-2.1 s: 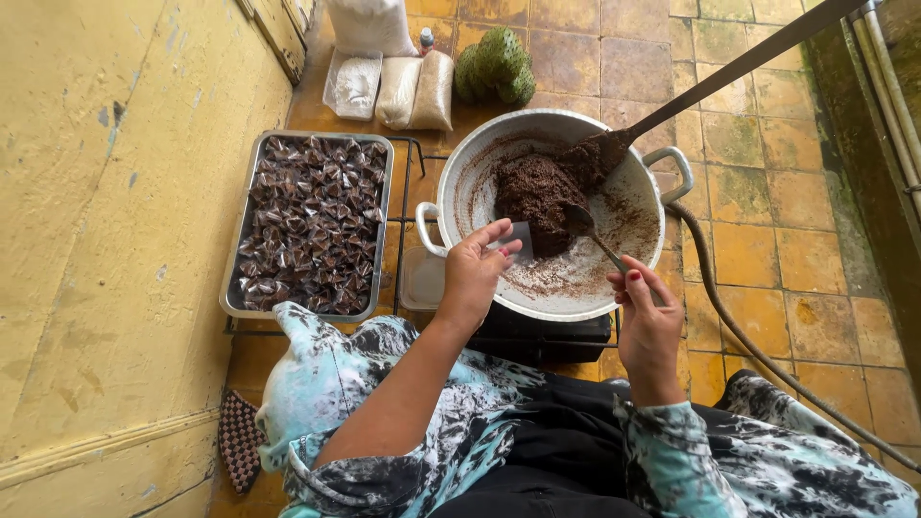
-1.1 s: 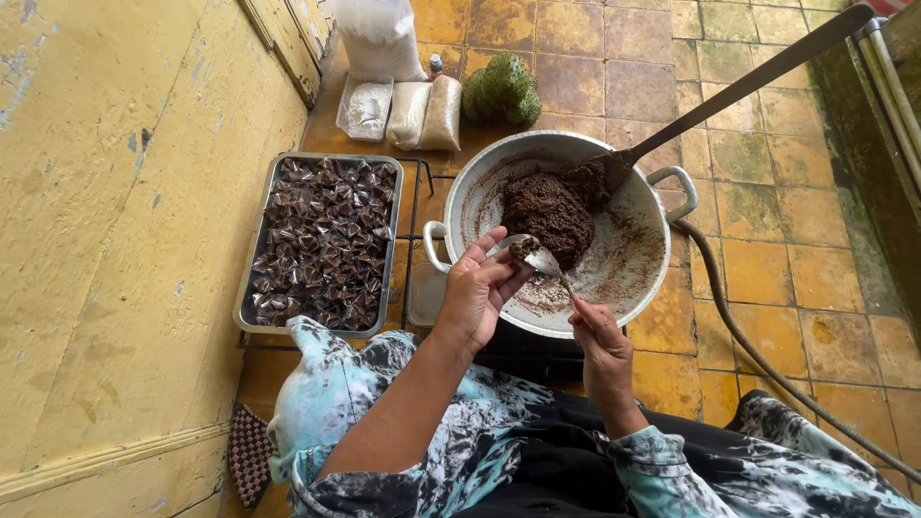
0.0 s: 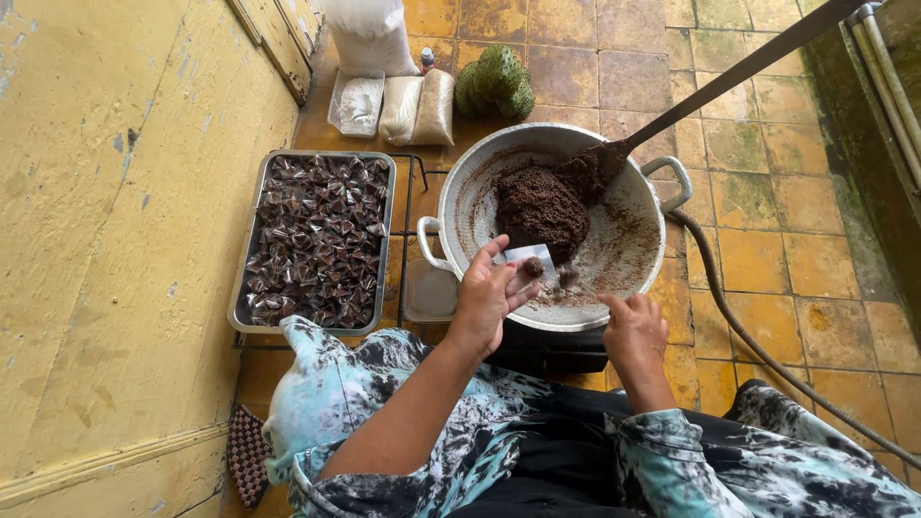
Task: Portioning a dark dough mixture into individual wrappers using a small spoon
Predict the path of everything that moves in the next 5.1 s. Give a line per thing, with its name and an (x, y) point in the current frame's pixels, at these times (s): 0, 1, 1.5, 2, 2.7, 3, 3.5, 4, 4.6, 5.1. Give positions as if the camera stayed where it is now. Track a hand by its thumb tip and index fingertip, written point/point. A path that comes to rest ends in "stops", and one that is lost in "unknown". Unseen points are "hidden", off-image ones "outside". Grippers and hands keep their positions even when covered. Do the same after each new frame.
clear plastic wrapper: (530, 265) (565, 299) (576, 310) (579, 307) (594, 321) (595, 321) (589, 312) (579, 317) (581, 318) (573, 304)
left hand: (511, 270)/(504, 240) (546, 306)/(555, 283) (581, 316)/(581, 294) (577, 309)/(580, 291) (587, 321)/(596, 307) (591, 322)/(599, 305) (583, 308)/(585, 292) (575, 302)/(583, 294) (575, 303)/(573, 302) (568, 294)/(570, 284)
right hand: (613, 314)/(600, 300) (589, 311)/(575, 287) (600, 318)/(601, 301) (602, 320)/(612, 303) (619, 320)/(575, 282) (621, 319)/(586, 278) (603, 310)/(596, 301) (594, 308)/(586, 305) (599, 305)/(593, 299) (584, 310)/(585, 289)

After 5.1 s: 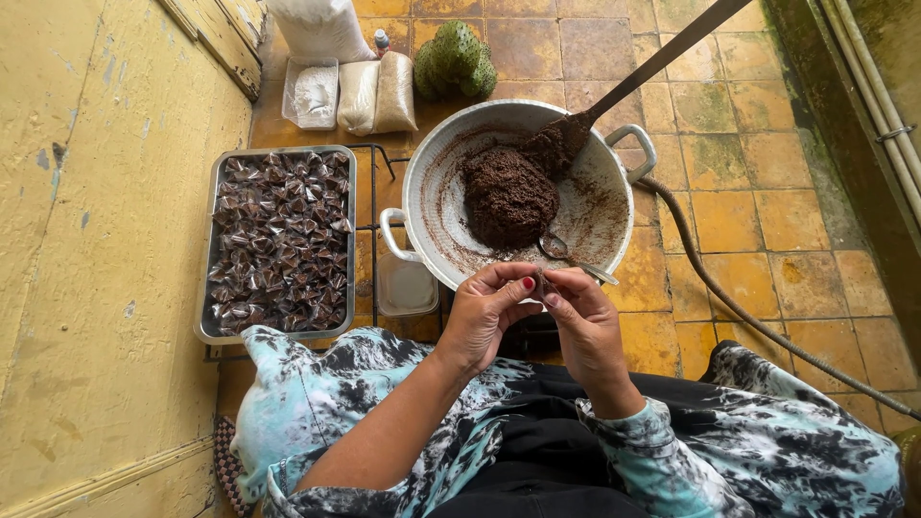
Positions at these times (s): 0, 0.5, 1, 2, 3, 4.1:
left hand: (532, 278)/(534, 267) (540, 286)/(541, 275) (546, 287)/(547, 277) (548, 293)/(547, 278) (471, 319)/(463, 291) (487, 329)/(500, 322)
right hand: (549, 293)/(550, 271) (561, 290)/(562, 279) (564, 290)/(560, 281) (568, 292)/(562, 287) (469, 302)/(464, 297) (412, 294)/(397, 283)

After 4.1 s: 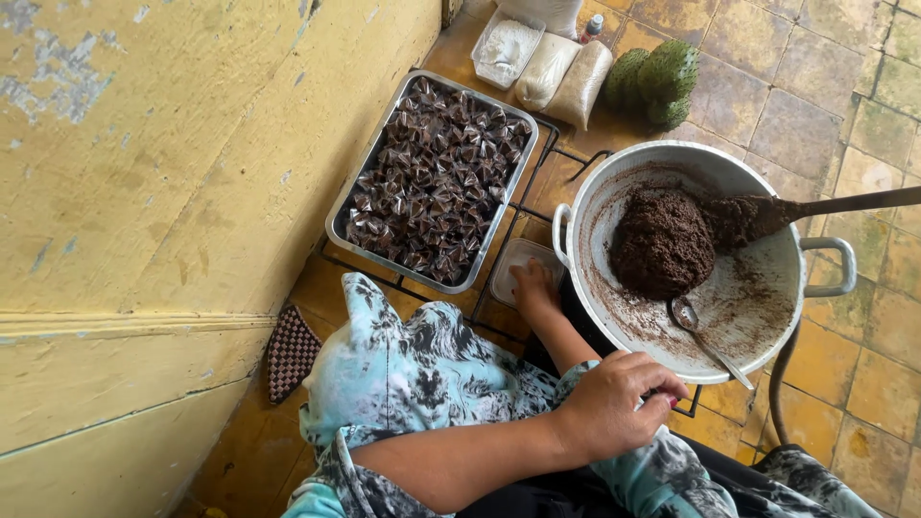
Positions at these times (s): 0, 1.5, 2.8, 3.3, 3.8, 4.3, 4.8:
small metal spoon: (704, 341) (704, 341) (704, 341) (704, 341) (720, 316) (677, 309) (668, 315)
clear plastic wrapper: hidden hidden (707, 346) (705, 274) (690, 260) (700, 267) (704, 275)
left hand: (665, 393)/(683, 394) (672, 380)/(689, 382) (692, 342)/(696, 335) (676, 272)/(677, 260) (658, 266)/(662, 243) (675, 268)/(680, 250) (680, 272)/(689, 260)
right hand: (520, 290)/(510, 272) (518, 298)/(514, 294) (749, 340)/(749, 321) (726, 392)/(750, 385) (736, 331)/(730, 326) (675, 341)/(677, 327) (668, 341)/(669, 330)

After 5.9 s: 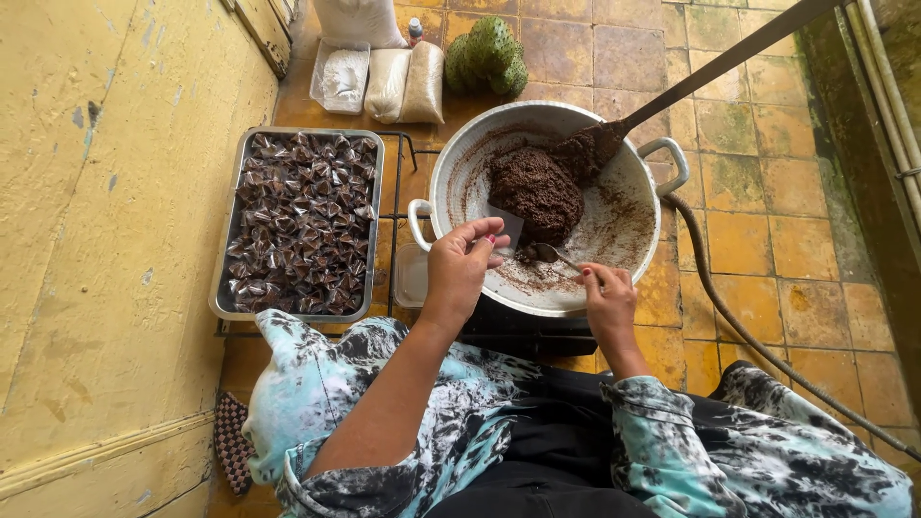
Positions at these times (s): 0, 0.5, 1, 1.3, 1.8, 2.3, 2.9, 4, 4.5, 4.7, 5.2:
small metal spoon: (564, 259) (612, 233) (538, 253) (528, 245) (545, 246) (584, 236) (637, 267) stops
clear plastic wrapper: (504, 229) (493, 227) (504, 226) (492, 224) (494, 222) (505, 232) (540, 263) (560, 282) (567, 292) (564, 285) (573, 287)
left hand: (490, 238)/(500, 219) (491, 246)/(492, 211) (497, 241)/(482, 204) (492, 235)/(475, 202) (493, 238)/(478, 206) (500, 248)/(478, 209) (518, 265)/(518, 248) (546, 292)/(552, 267) (573, 294)/(573, 275) (569, 287)/(568, 271) (566, 286)/(568, 267)
right hand: (588, 272)/(581, 271) (651, 262)/(635, 246) (594, 283)/(587, 262) (576, 287)/(579, 266) (577, 286)/(581, 262) (615, 274)/(613, 253) (586, 284)/(580, 261) (580, 289)/(570, 269) (592, 296)/(601, 285) (583, 299)/(594, 292) (606, 291)/(607, 274)

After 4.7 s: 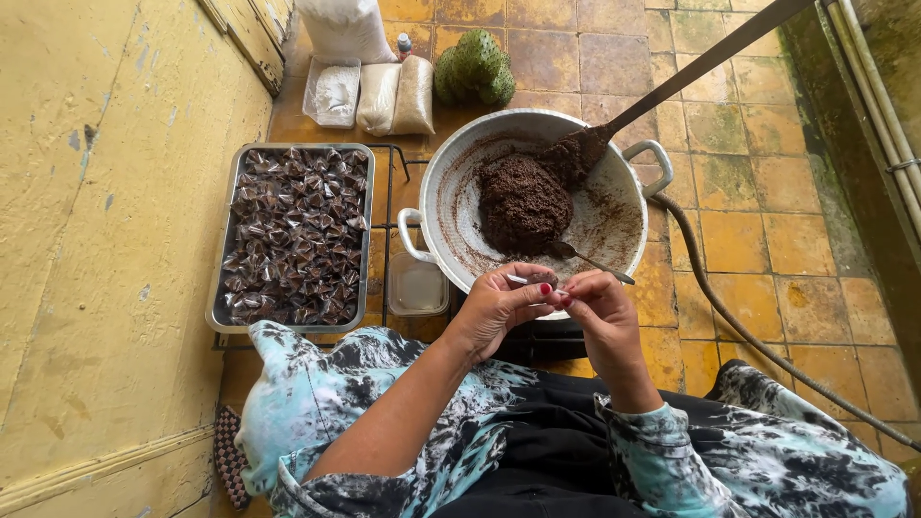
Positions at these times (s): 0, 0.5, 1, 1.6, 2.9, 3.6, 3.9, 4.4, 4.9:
clear plastic wrapper: (547, 286) (555, 287) (560, 290) (562, 300) (554, 302) (544, 282) (546, 286) (552, 284) (556, 285)
left hand: (551, 288)/(551, 273) (548, 286)/(550, 269) (551, 293)/(559, 277) (559, 303)/(566, 284) (548, 288)/(549, 285) (539, 276)/(541, 267) (542, 279)/(544, 267) (545, 280)/(548, 272) (551, 284)/(552, 276)
right hand: (566, 299)/(577, 292) (588, 290)/(588, 274) (575, 288)/(549, 261) (584, 289)/(545, 262) (570, 287)/(562, 289) (553, 293)/(552, 265) (558, 291)/(555, 270) (562, 288)/(560, 275) (569, 287)/(568, 281)

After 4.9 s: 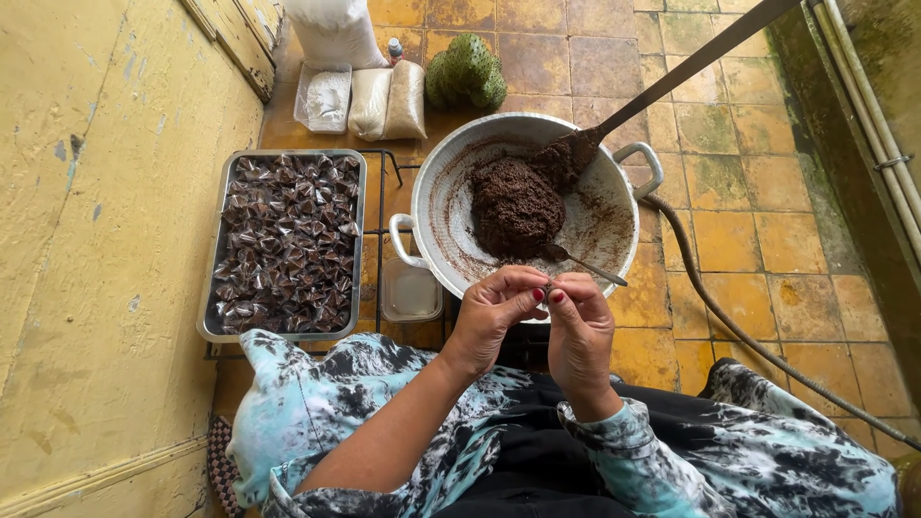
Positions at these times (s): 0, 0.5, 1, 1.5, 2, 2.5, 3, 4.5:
left hand: (541, 288)/(542, 280) (532, 279)/(532, 264) (543, 291)/(543, 282) (544, 291)/(544, 283) (541, 290)/(542, 284) (527, 275)/(529, 265) (535, 289)/(534, 281) (464, 325)/(477, 317)
right hand: (560, 291)/(558, 285) (563, 283)/(555, 279) (561, 289)/(556, 287) (559, 291)/(558, 287) (558, 291)/(555, 286) (559, 287)/(548, 279) (553, 291)/(549, 287) (420, 304)/(400, 282)

